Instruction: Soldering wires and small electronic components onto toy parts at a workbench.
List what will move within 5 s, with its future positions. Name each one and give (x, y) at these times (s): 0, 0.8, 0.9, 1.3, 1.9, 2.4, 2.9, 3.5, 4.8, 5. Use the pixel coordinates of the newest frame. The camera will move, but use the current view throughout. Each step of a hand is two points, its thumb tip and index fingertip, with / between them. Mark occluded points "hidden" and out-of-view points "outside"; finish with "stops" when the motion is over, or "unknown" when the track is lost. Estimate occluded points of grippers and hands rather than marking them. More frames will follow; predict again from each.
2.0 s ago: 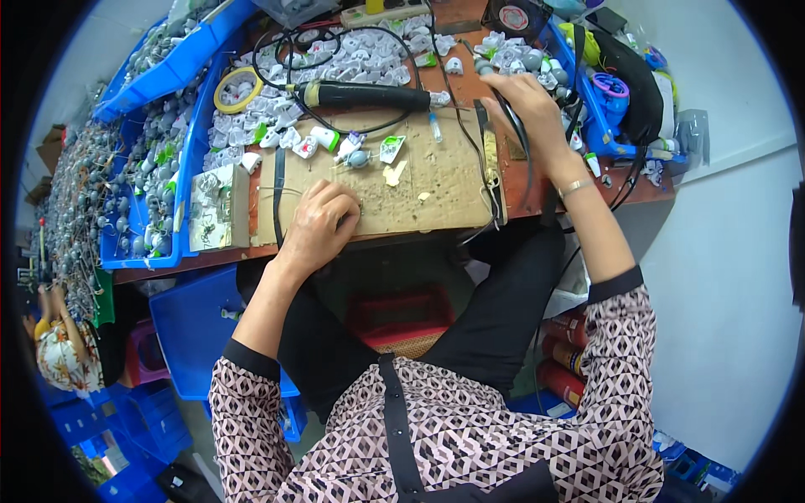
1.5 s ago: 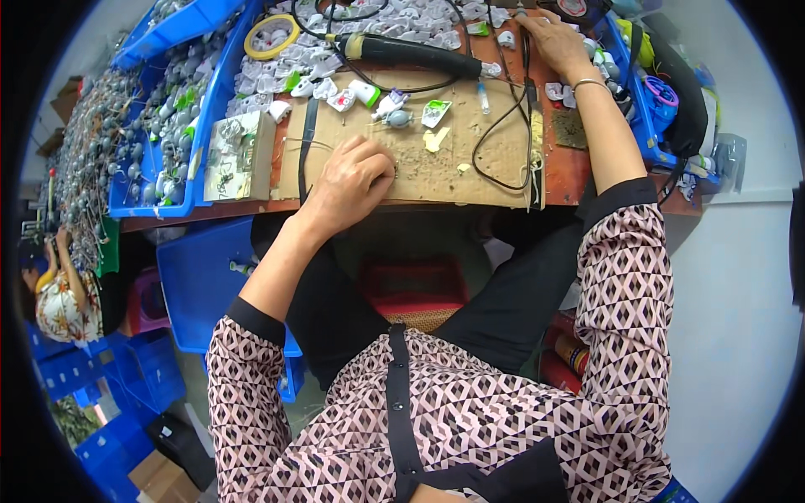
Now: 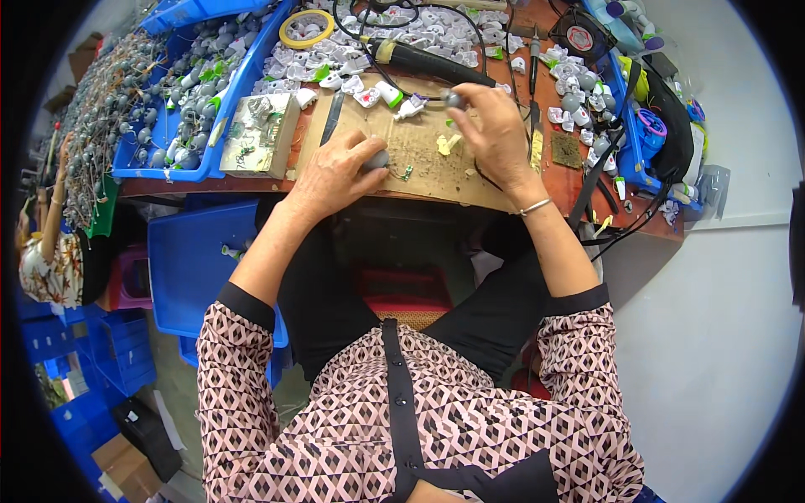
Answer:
soldering iron with grey and black handle: (535, 58) (535, 58) (535, 58) (535, 58) (535, 58) (535, 58) (540, 59) (556, 63) (471, 211) (453, 219)
large grey bulb-shaped toy part with wire: (375, 160) (413, 133) stops
small grey toy part with wired white-green cap: (454, 101) (427, 177) (417, 164) (374, 161) (381, 170) (376, 165) (358, 175) (371, 189) (366, 180) (368, 182)
left hand: (379, 170)/(380, 148) (395, 176)/(399, 140) (405, 205)/(394, 144) (382, 170)/(382, 147) (389, 168)/(393, 157) (391, 160)/(393, 162) (378, 173)/(376, 176) (383, 180)/(383, 177) (379, 171)/(380, 167) (381, 172)/(382, 169)
right hand: (451, 115)/(456, 93) (409, 185)/(426, 173) (396, 169)/(419, 167) (390, 158)/(395, 176) (401, 157)/(402, 159) (403, 162)/(410, 163) (545, 64)/(540, 55) (555, 57)/(552, 44) (483, 243)/(478, 224) (461, 252)/(452, 233)

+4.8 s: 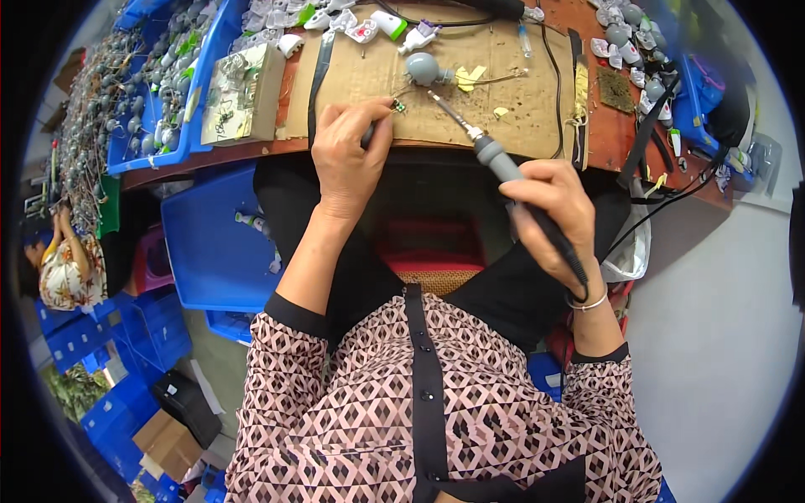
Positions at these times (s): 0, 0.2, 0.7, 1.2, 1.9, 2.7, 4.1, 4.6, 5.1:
soldering iron with grey and black handle: (503, 166) (481, 176) (470, 184) (464, 182) (460, 182) (455, 182) (422, 60) stops
right hand: (520, 205)/(513, 182) (493, 215)/(479, 194) (481, 214)/(464, 199) (479, 213)/(458, 201) unknown

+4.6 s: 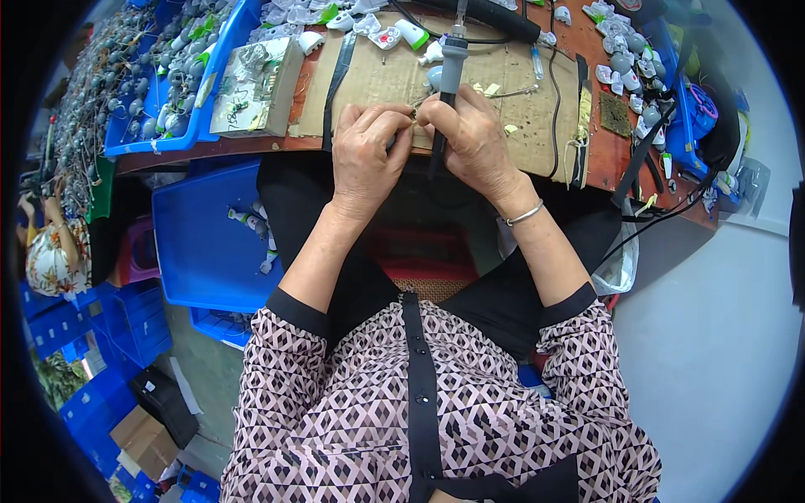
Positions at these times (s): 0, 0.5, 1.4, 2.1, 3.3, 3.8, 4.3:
soldering iron with grey and black handle: (450, 73) (447, 73) (491, 192) (488, 189) (464, 197) stops
right hand: (435, 123)/(426, 116) (433, 120)/(426, 115) (477, 241)/(484, 216) (475, 236)/(485, 213) (469, 238)/(471, 222) stops

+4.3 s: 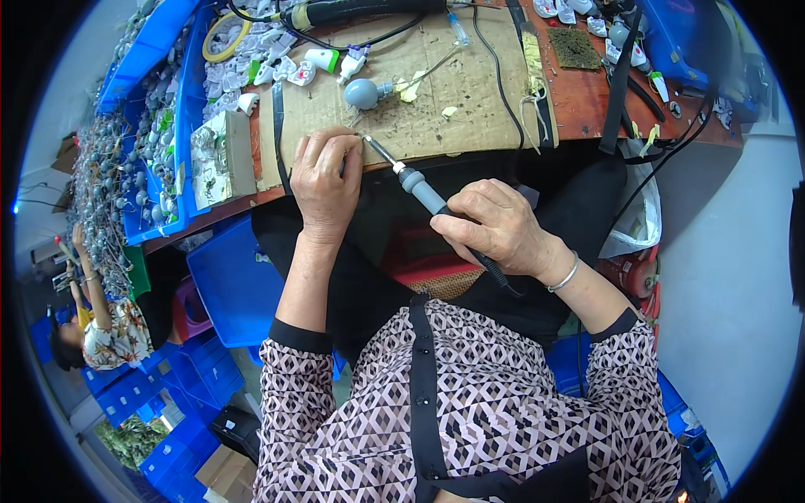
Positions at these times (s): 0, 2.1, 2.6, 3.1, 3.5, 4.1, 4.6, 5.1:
soldering iron with grey and black handle: (429, 197) (429, 198) (430, 198) (428, 200) (454, 169) outside outside outside
right hand: (452, 236)/(438, 222) (450, 230)/(437, 222) (451, 231)/(436, 221) (451, 231)/(436, 223) (474, 204)/(462, 195) outside outside (462, 38)/(461, 37)

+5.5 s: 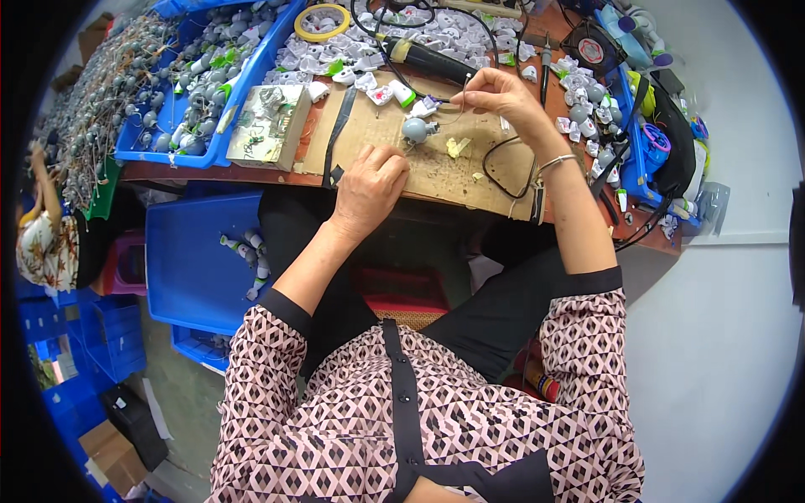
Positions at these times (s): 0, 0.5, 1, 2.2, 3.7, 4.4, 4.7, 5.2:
large grey bulb-shaped toy part with wire: (415, 130) (417, 131) (420, 110) hidden (381, 115) stops
left hand: (404, 172)/(402, 168) (403, 171)/(401, 169) (434, 149)/(431, 144) (293, 146)/(285, 135) (283, 148)/(281, 136) stops
right hand: (461, 96)/(465, 96) (490, 97)/(479, 94) (436, 38)/(428, 40) (312, 107)/(313, 120) (413, 116)/(426, 118) (319, 92)/(338, 81) (286, 116)/(302, 121) (341, 62)/(352, 63)

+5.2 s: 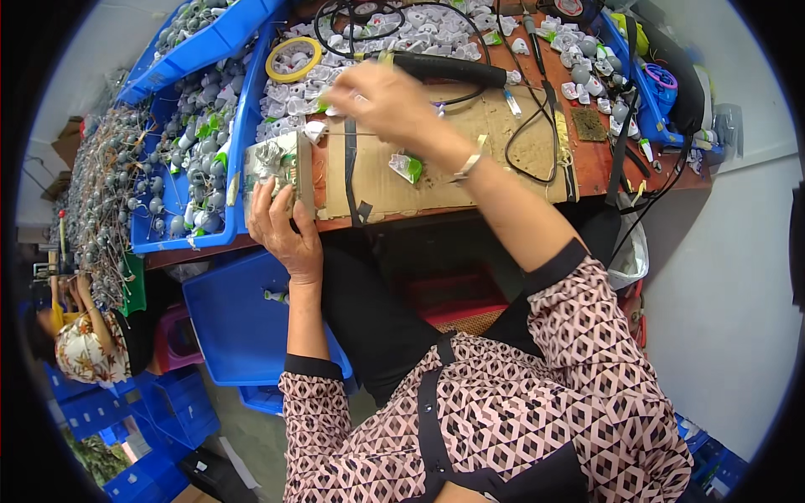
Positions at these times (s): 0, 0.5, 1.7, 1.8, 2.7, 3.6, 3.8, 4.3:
large grey bulb-shaped toy part with wire: (384, 131) (389, 130) (458, 79) (451, 96) (422, 209) (421, 205) (419, 200) (425, 222)
small grey toy part with wired white-green cap: (420, 152) (413, 145) (522, 104) (516, 110) (474, 183) (470, 175) (469, 173) (475, 193)
left hand: (299, 200)/(290, 187) (374, 132)/(376, 103) (415, 118)/(394, 86) (417, 77)/(412, 68) (429, 176)/(429, 180) (425, 169)/(429, 172) (415, 166)/(428, 169) (424, 189)/(422, 191)
right hand: (328, 96)/(340, 92) (423, 127)/(430, 132) (500, 48)/(488, 71) (495, 49)/(487, 76) (439, 158)/(436, 167) (435, 153)/(440, 161) (436, 149)/(441, 157) (435, 179)/(441, 181)

